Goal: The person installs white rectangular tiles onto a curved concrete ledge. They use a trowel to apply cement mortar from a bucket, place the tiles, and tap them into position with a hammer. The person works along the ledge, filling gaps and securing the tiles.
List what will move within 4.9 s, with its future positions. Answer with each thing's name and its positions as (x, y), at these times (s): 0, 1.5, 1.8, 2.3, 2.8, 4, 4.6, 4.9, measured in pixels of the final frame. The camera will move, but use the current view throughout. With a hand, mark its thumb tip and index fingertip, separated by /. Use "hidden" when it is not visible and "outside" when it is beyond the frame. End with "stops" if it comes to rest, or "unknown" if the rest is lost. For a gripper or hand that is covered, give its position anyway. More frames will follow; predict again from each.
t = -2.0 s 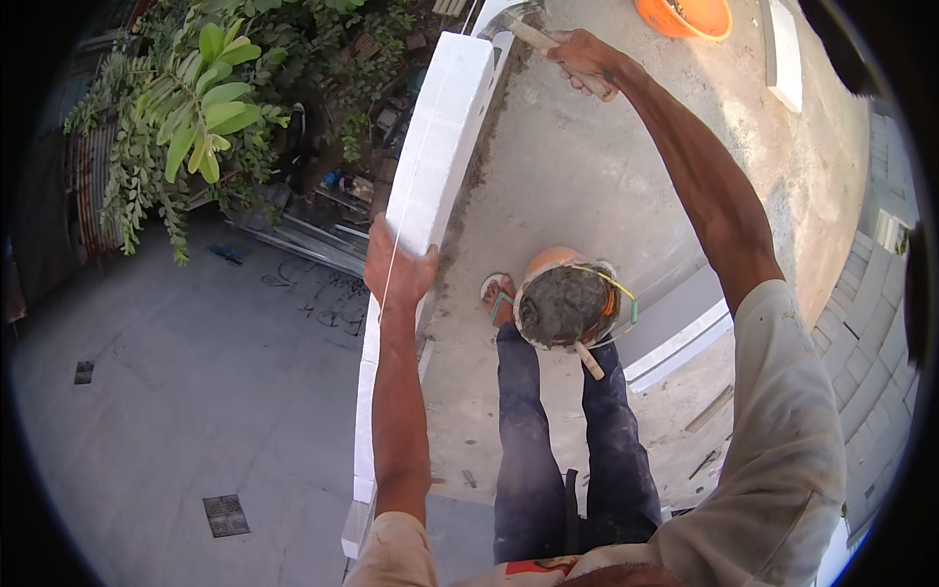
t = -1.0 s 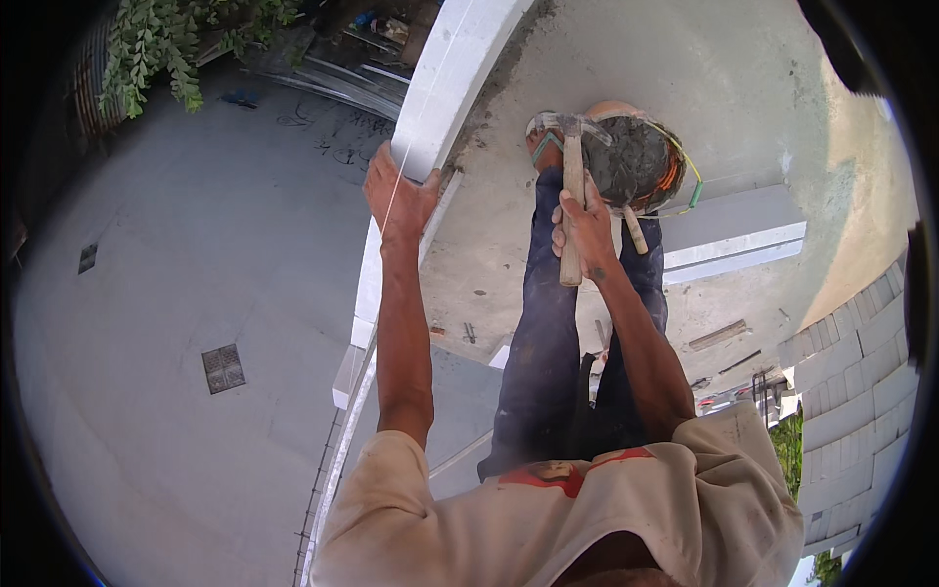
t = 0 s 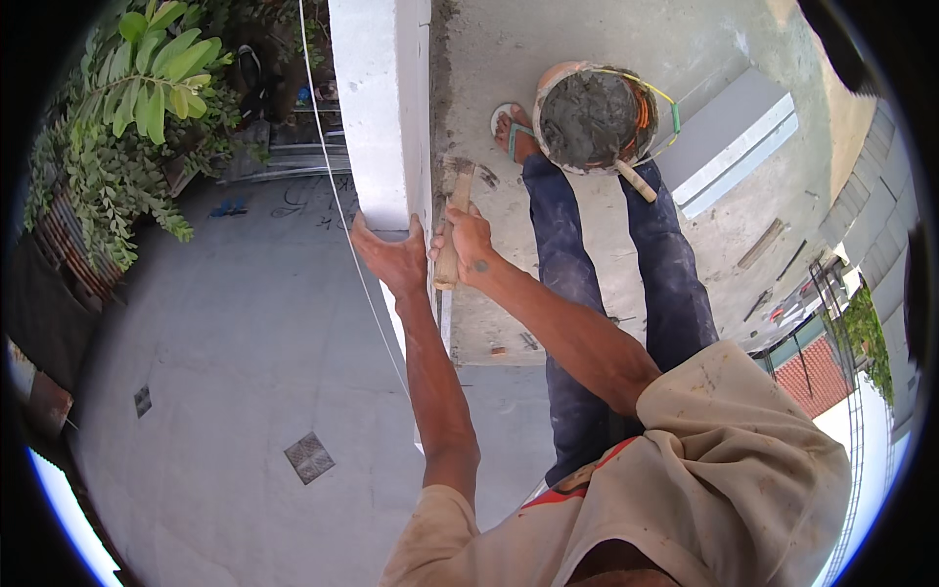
claw hammer with wooden handle: (456, 217) (490, 53) (482, 15) outside outside outside outside outside
left hand: (412, 219)/(362, 211) (418, 176)/(368, 171) (412, 180)/(366, 175) (408, 185)/(361, 179) (407, 111)/(355, 78) (424, 104)/(371, 74) stops
right hand: (447, 207)/(450, 208) (509, 102)/(512, 76) (504, 50)/(516, 25) (465, 1)/outside outside unknown

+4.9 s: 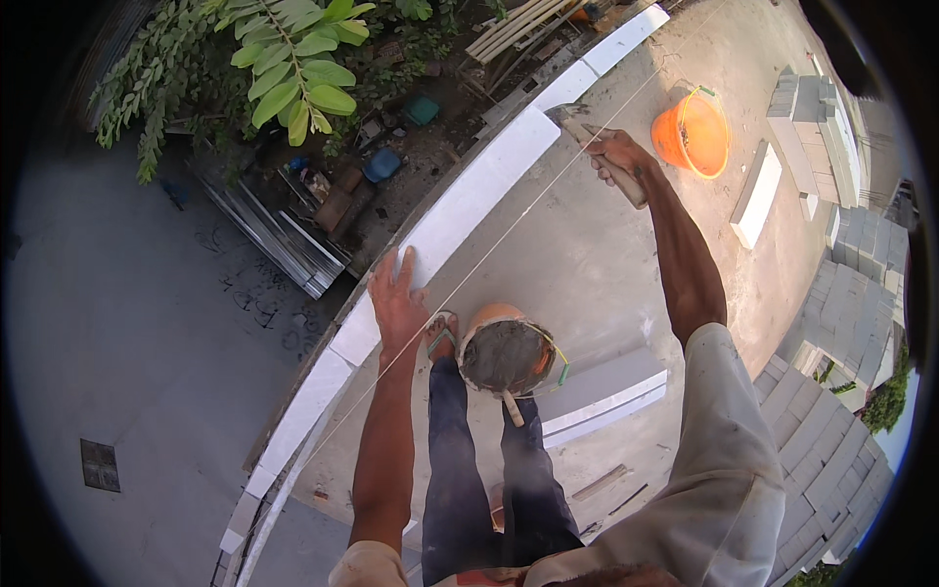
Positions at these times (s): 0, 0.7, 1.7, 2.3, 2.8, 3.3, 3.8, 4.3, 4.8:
claw hammer with wooden handle: (599, 151) (588, 505) (574, 487) (541, 502) (470, 416) (450, 383) stops
masonry trowel with wooden handle: (506, 395) (506, 395) (506, 395) (506, 395) (506, 395) (506, 395) (512, 372) (496, 381) (489, 391)
left hand: (420, 293)/(410, 250) (402, 348)/(355, 321) (455, 550)/(450, 532) (448, 579)/(446, 579) (440, 546)/(410, 536) (382, 446)/(361, 445) (368, 436)/(354, 433) stops
right hand: (584, 145)/(580, 136) (581, 499)/(577, 502) (567, 489)/(573, 487) (540, 501)/(545, 499) (474, 424)/(483, 417) (469, 406)/(470, 398) (517, 386)/(524, 377) (493, 390)/(495, 388) (484, 406)/(492, 397)

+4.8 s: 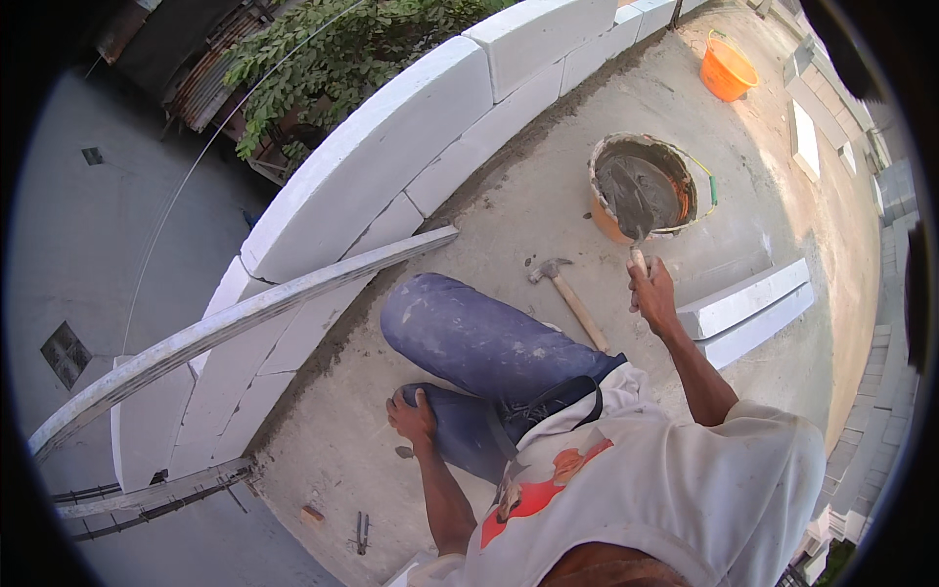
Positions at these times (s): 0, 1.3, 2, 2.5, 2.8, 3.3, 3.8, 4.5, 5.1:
masonry trowel with wooden handle: (635, 235) (607, 64) (496, 144) (463, 234) (416, 233) (428, 219) (511, 121) (282, 413) (229, 430)
left hand: (421, 391)/(399, 389) (430, 438)/(423, 443) (432, 494)/(423, 495) (479, 501)/(468, 506) (485, 509)/(473, 514) (491, 524)/(476, 525) (449, 469)/(453, 467) (414, 404)/(401, 435) (430, 454)/(421, 498)
right hand: (632, 261)/(638, 262) (590, 68)/(598, 71) (470, 175)/(489, 162) (491, 241)/(491, 229) (440, 225)/(437, 226) (454, 204)/(446, 194) (534, 124)/(527, 116) (294, 407)/(291, 394) (242, 432)/(242, 424)

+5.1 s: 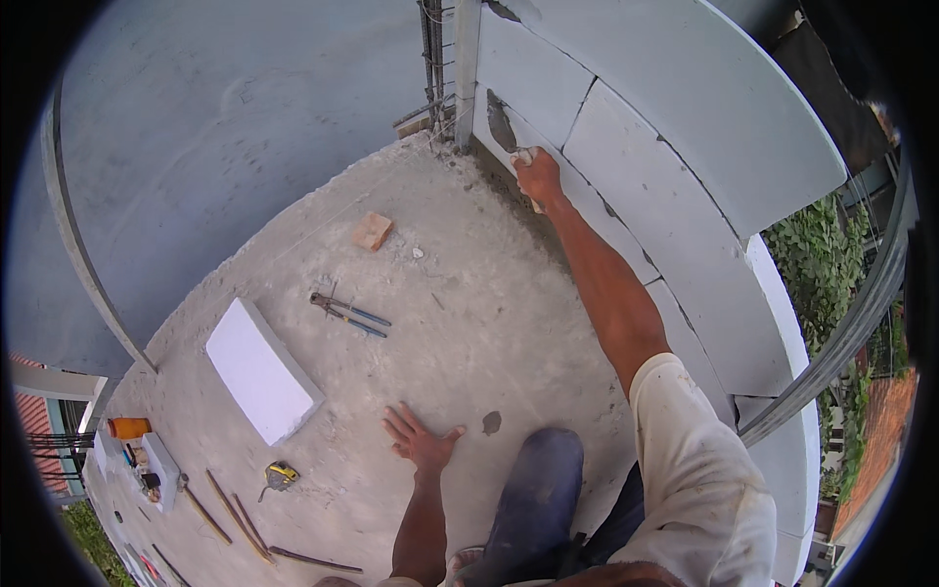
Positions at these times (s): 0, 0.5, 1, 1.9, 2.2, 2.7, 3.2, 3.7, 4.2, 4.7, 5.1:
masonry trowel with wooden handle: (508, 138) (602, 253) (676, 391) (696, 530) (713, 456) outside outside outside (736, 552) (821, 326) (776, 271)
left hand: (461, 432)/(394, 409) (452, 432)/(388, 408) (435, 425)/(377, 396) (560, 454)/(547, 410) (547, 452)/(539, 413) (552, 437)/(543, 404) (558, 434)/(549, 400) (558, 436)/(550, 403) (564, 442)/(555, 410) (574, 446)/(562, 418) (571, 445)/(560, 418)
right hand: (507, 163)/(516, 163) (606, 289)/(610, 281) (670, 420)/(681, 410) (683, 555)/(689, 549) (719, 480)/(722, 469) outside outside outside (720, 579)/(712, 580) (817, 376)/(813, 368) (812, 328)/(810, 302)

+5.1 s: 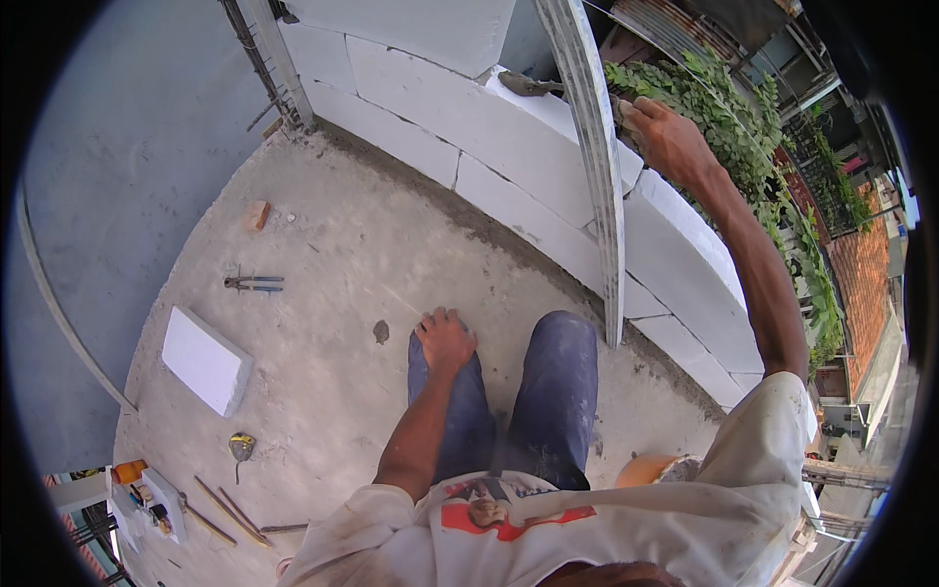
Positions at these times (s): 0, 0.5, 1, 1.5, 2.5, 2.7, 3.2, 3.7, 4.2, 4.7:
masonry trowel with wooden handle: (569, 94) (648, 183) (711, 393) (663, 512) (662, 508) (681, 505) (707, 312) (698, 208) (731, 279) (712, 379)
left hand: (472, 334)/(453, 312) (468, 334)/(451, 311) (461, 328)/(443, 305) (459, 323)/(443, 299) (454, 322)/(439, 296) (455, 324)/(442, 300) (463, 330)/(448, 307) stops
right hand: (646, 131)/(628, 108) (677, 245)/(677, 205) (695, 439)/(707, 428) (661, 528)/(664, 530) (650, 525)/(644, 532) (666, 515)/(662, 518) (712, 353)/(700, 358) (725, 260)/(728, 227) (737, 332)/(748, 303) (691, 429)/(711, 411)

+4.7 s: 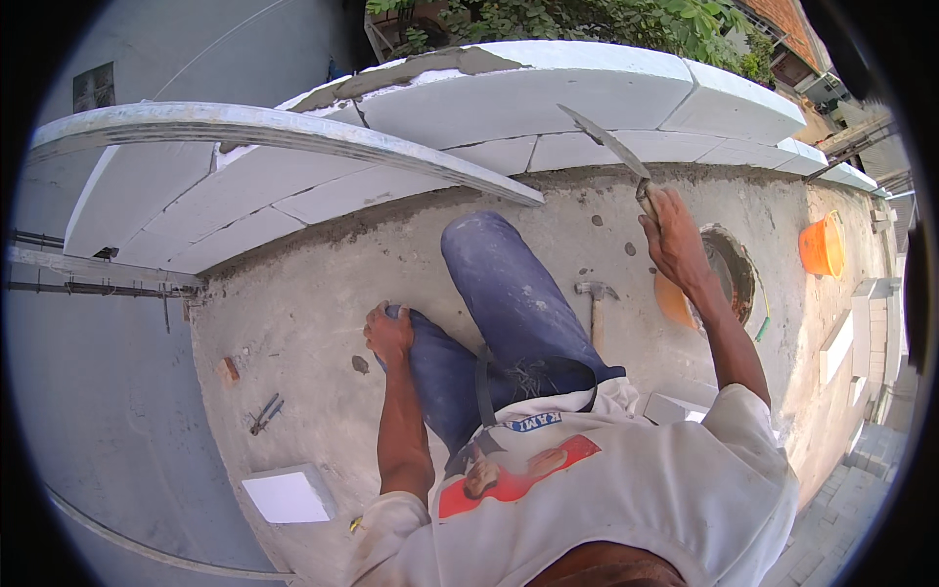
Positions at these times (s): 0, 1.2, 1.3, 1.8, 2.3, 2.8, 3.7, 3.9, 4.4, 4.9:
masonry trowel with wooden handle: (622, 156) (712, 282) (712, 282) (643, 102) (588, 53) (618, 89) (585, 153) (676, 191) (720, 276) (704, 286)
right hand: (650, 217)/(651, 184) (713, 306)/(717, 322) (714, 304)/(717, 321) (673, 142)/(666, 151) (650, 86)/(630, 50) (639, 142)/(639, 110) (598, 209)/(605, 201) (682, 231)/(685, 237) (732, 294)/(732, 298) (712, 302)/(716, 309)

